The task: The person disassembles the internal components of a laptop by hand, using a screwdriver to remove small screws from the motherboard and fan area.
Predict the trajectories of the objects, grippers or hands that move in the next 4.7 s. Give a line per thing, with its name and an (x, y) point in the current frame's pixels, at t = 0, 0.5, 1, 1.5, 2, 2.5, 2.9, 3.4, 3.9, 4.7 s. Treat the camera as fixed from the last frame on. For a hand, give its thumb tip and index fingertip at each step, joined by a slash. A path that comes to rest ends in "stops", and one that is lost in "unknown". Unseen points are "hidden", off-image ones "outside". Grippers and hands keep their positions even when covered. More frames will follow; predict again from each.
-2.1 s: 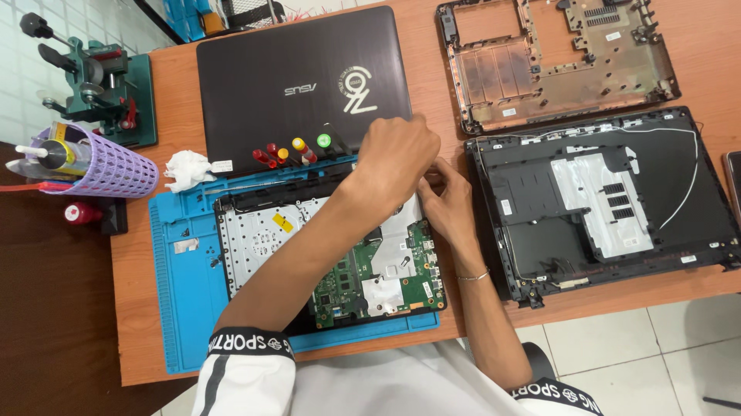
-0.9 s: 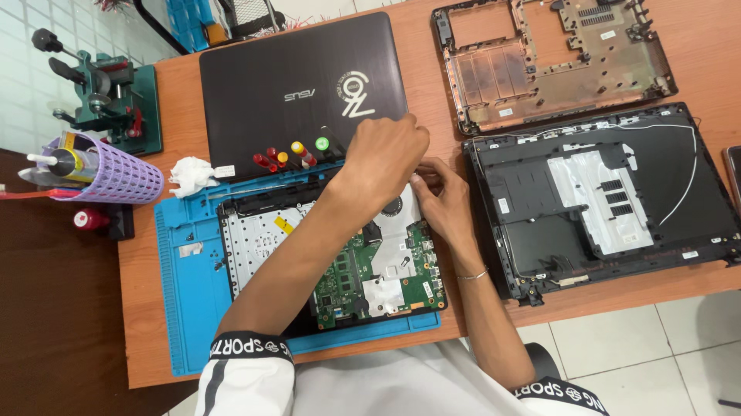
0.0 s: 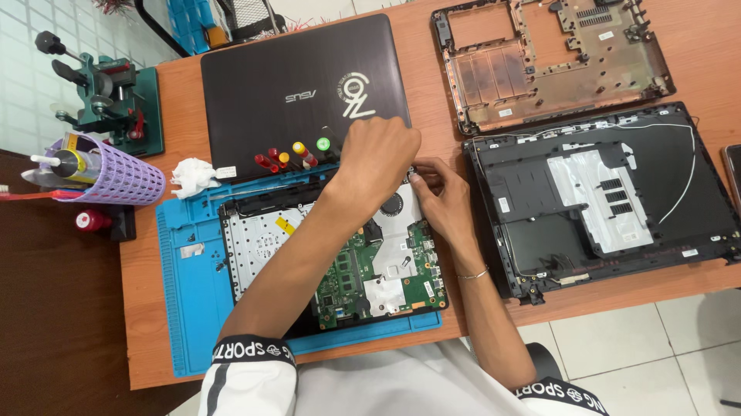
left hand: (393, 155)/(394, 153) (391, 151)/(392, 150) (391, 151)/(393, 151) (394, 149)/(394, 149) (391, 159)/(395, 156) (394, 149)/(394, 152) (392, 151)/(392, 153) (386, 154)/(385, 156) (396, 166)/(379, 163) (381, 175)/(363, 176)

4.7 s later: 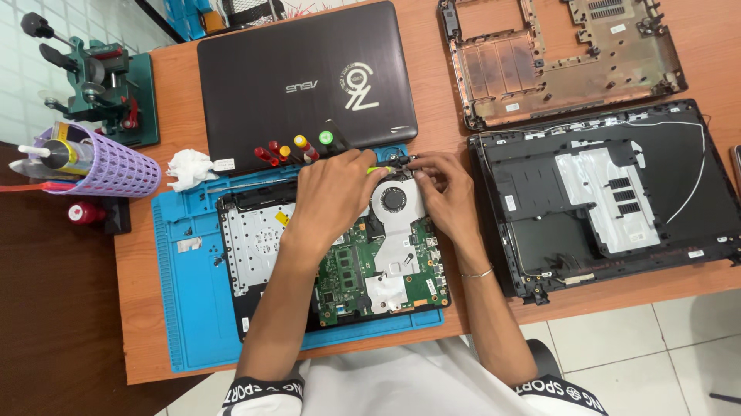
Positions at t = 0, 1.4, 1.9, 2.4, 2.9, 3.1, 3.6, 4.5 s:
left hand: (386, 170)/(367, 171) (379, 172)/(365, 171) (379, 173)/(363, 174) (376, 173)/(361, 175) (374, 174)/(362, 174) (368, 177)/(359, 176) (368, 181)/(361, 179) (365, 182)/(358, 180)

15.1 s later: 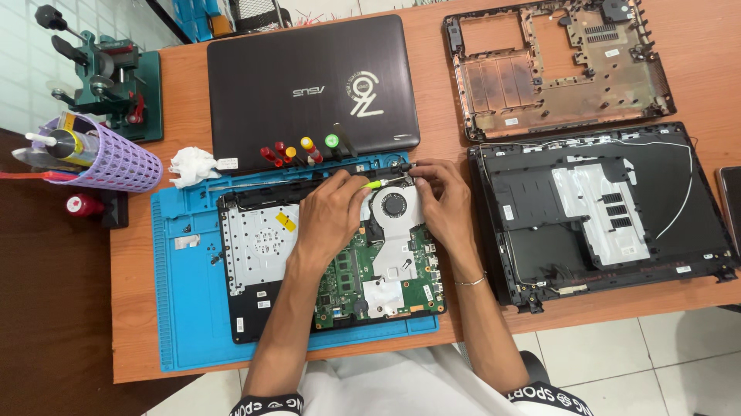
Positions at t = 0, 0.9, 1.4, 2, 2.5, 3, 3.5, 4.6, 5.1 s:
small yellow-green screwdriver: (373, 185) (372, 185) (373, 186) (373, 187) (372, 187) (376, 189) (373, 188) (387, 175) hidden
left hand: (366, 189)/(365, 184) (367, 187)/(363, 185) (366, 190)/(363, 186) (367, 190)/(364, 187) (366, 190)/(363, 187) (372, 193)/(368, 190) (367, 192)/(364, 190) (380, 177)/(377, 174) (387, 167)/(388, 166)

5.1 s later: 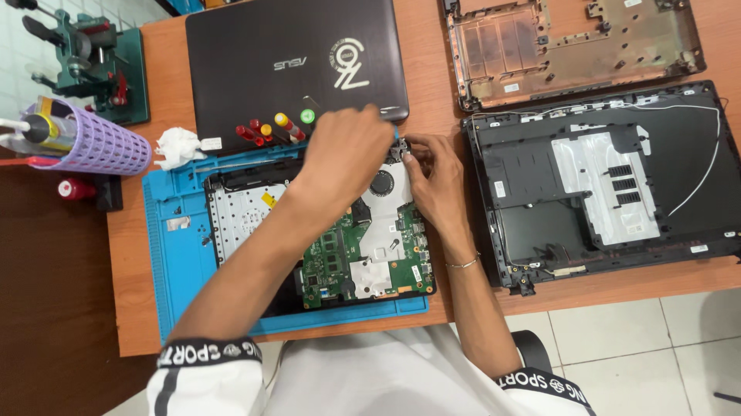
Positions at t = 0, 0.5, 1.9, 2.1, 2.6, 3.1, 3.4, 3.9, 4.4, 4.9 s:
left hand: (369, 144)/(370, 144) (393, 139)/(395, 130) (402, 142)/(399, 136) (403, 137)/(401, 134) (407, 144)/(405, 140) (393, 144)/(396, 138) (406, 131)/(404, 129) (409, 142)/(406, 139) stops
right hand: (407, 155)/(409, 137) (406, 155)/(411, 141) (397, 158)/(410, 149) stops

